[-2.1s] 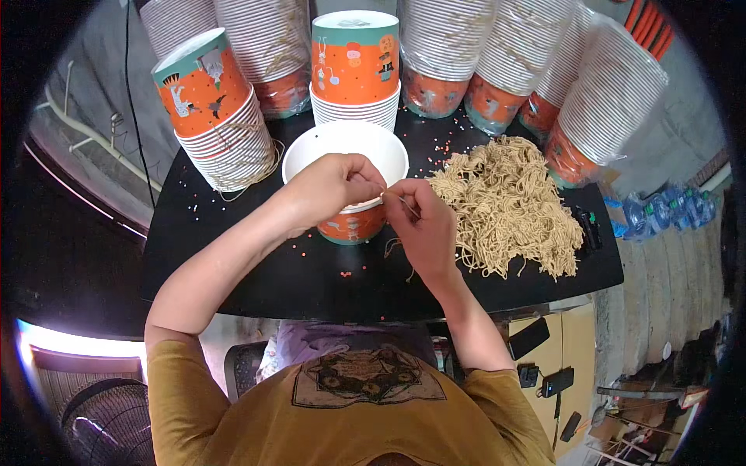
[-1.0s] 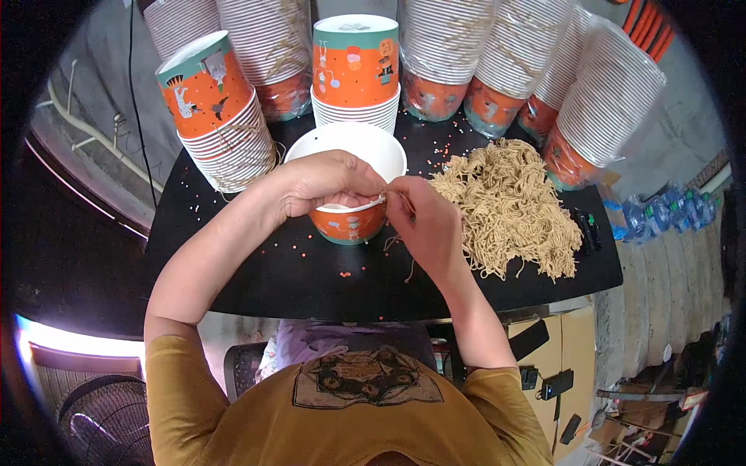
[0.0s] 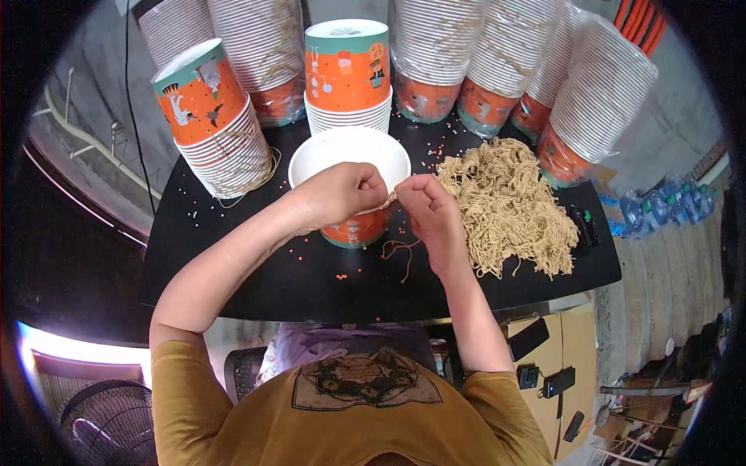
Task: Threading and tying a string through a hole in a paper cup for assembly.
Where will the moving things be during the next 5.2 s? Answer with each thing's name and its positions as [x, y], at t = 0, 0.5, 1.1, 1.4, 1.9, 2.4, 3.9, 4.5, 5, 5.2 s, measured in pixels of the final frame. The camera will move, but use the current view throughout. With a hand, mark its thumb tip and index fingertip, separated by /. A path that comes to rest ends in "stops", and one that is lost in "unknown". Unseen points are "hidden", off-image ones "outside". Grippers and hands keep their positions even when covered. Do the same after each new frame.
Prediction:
orange and teal paper cup: [350, 188] [349, 187] [348, 186] [348, 186] [349, 185] [346, 181] [355, 181] [342, 193] [309, 184] [312, 179]
piece of tan string: [410, 243] [410, 242] [412, 244] [408, 245] [397, 243] [417, 242] [405, 241] [389, 150] [366, 163] [371, 167]
left hand: [383, 199]/[378, 202] [377, 195]/[368, 198] [374, 194]/[364, 195] [376, 190]/[366, 195] [372, 185]/[362, 184] [361, 215]/[368, 199] [371, 216]/[378, 205] [274, 191]/[287, 186] [243, 141]/[257, 126] [348, 195]/[345, 177]
right hand: [401, 191]/[399, 193] [403, 194]/[401, 196] [406, 201]/[404, 200] [395, 204]/[396, 188] [392, 202]/[398, 196] [412, 193]/[410, 182] [394, 179]/[381, 172] [509, 126]/[489, 110] [479, 147]/[471, 133] [477, 141]/[470, 135]

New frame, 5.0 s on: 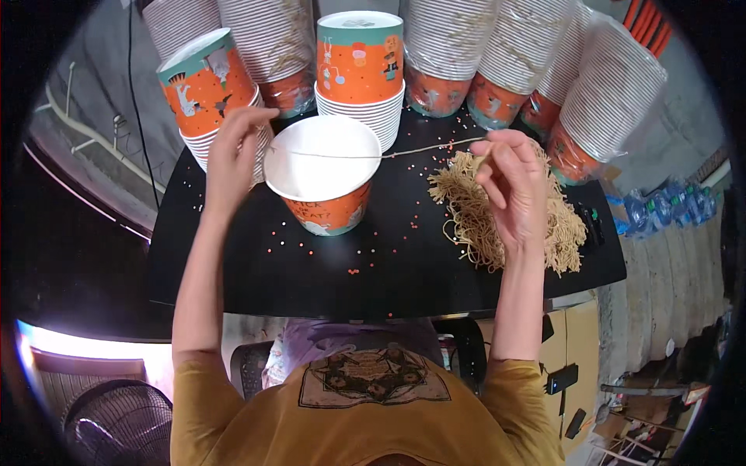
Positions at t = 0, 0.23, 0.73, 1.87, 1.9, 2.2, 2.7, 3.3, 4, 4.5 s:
orange and teal paper cup: [323, 176] [326, 172] [331, 165] [335, 166] [335, 166] [336, 167] [335, 167] [343, 167] stops
piece of tan string: [385, 156] [390, 161] [397, 164] [369, 155] [369, 155] [368, 154] [367, 154] [369, 156] stops
left hand: [255, 131]/[269, 116] [363, 188]/[361, 170] [336, 188]/[342, 177] [345, 191]/[348, 181] [345, 191]/[349, 181] [348, 190]/[350, 181] [345, 190]/[348, 183] [377, 172]/[377, 178] [379, 210]/[371, 232] [373, 228]/[374, 222]
right hand: [499, 144]/[491, 130] [498, 138]/[491, 132] [438, 159]/[440, 160] [394, 183]/[401, 181] [394, 182]/[399, 181] [390, 189]/[394, 186] [389, 185]/[393, 182] [387, 201]/[390, 197] [389, 218]/[389, 210] [388, 217]/[389, 217]

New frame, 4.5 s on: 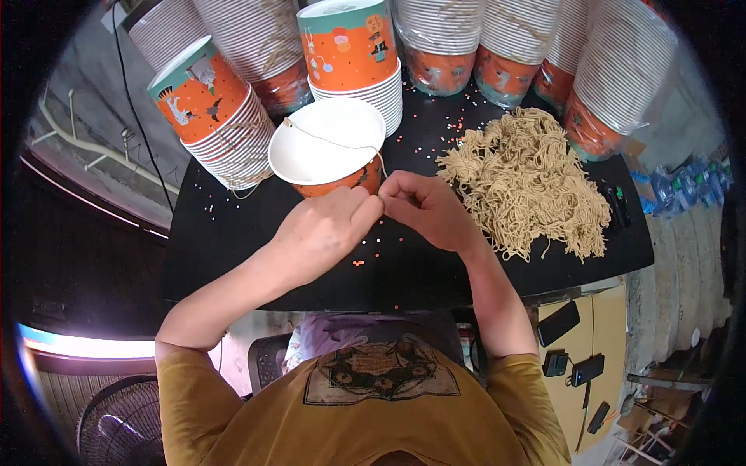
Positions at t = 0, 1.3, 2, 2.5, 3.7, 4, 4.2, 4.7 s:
orange and teal paper cup: [329, 155] [331, 158] [330, 157] [329, 155] [341, 154] [345, 154] stops
piece of tan string: [359, 147] [364, 146] [369, 140] [377, 132] [385, 114] [388, 113] [372, 128] [385, 140]
left hand: [367, 219]/[366, 212] [351, 159]/[360, 155] [365, 154]/[362, 159] [367, 135]/[368, 139] [393, 157]/[402, 156] [397, 157]/[402, 160] [397, 146]/[399, 154] [397, 144]/[401, 150]
right hand: [383, 206]/[387, 205] [384, 168]/[395, 169] [379, 168]/[389, 166] [403, 128]/[398, 117] [407, 123]/[398, 110] [413, 118]/[402, 102] [418, 116]/[419, 114] [404, 153]/[409, 161]

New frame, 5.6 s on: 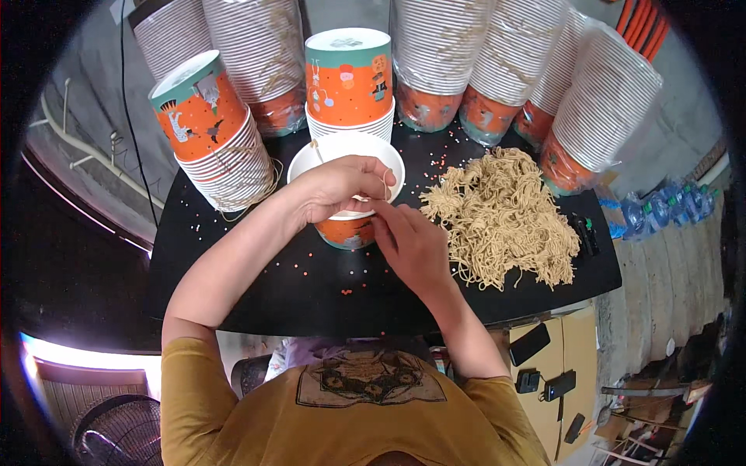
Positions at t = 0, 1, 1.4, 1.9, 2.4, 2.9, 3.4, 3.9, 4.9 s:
piece of tan string: [385, 183] [391, 198] [389, 200] [387, 198] [389, 196] [389, 195] [391, 194] [389, 193] [388, 184]
left hand: [388, 193]/[390, 183] [392, 202]/[386, 190] [392, 203]/[388, 198] [387, 195]/[387, 187] [388, 195]/[387, 186] [388, 196]/[388, 186] [389, 200]/[391, 189] [387, 201]/[388, 189] [369, 183]/[371, 175]
right hand: [380, 222]/[381, 207] [403, 220]/[413, 209] [394, 221]/[403, 217] [387, 219]/[394, 210] [398, 221]/[397, 206] [403, 198]/[407, 190] [397, 201]/[402, 190] [398, 194]/[404, 191] [391, 201]/[397, 203]

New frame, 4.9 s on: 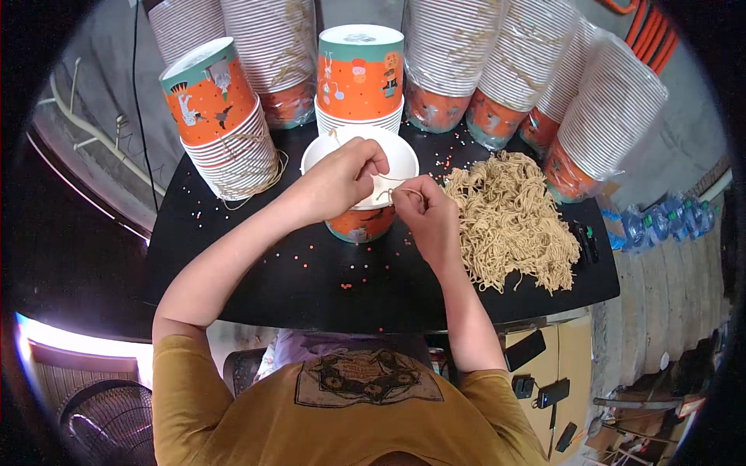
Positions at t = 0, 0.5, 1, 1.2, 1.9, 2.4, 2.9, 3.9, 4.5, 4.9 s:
left hand: [376, 176]/[378, 169] [388, 194]/[382, 193] [392, 193]/[385, 192] [391, 191]/[385, 190] [391, 192]/[385, 191] [392, 184]/[386, 182] [388, 189]/[385, 190] [389, 190]/[385, 187] [385, 187]/[384, 175] [385, 186]/[386, 168]

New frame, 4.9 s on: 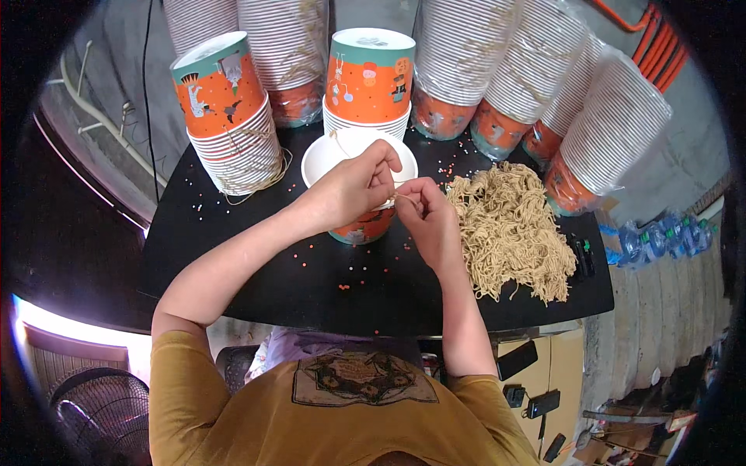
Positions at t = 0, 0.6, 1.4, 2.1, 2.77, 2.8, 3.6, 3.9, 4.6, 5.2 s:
piece of tan string: [401, 184] [399, 195] [399, 197] [389, 193] [388, 194] [388, 193] [389, 196] [394, 192] [399, 192] [401, 195]
left hand: [390, 190]/[391, 172] [392, 191]/[388, 179] [386, 200]/[387, 190] [387, 186]/[385, 188] [391, 184]/[389, 191] [391, 184]/[389, 191] [380, 198]/[377, 193] [389, 199]/[379, 201] [394, 200]/[389, 201] [396, 197]/[391, 194]

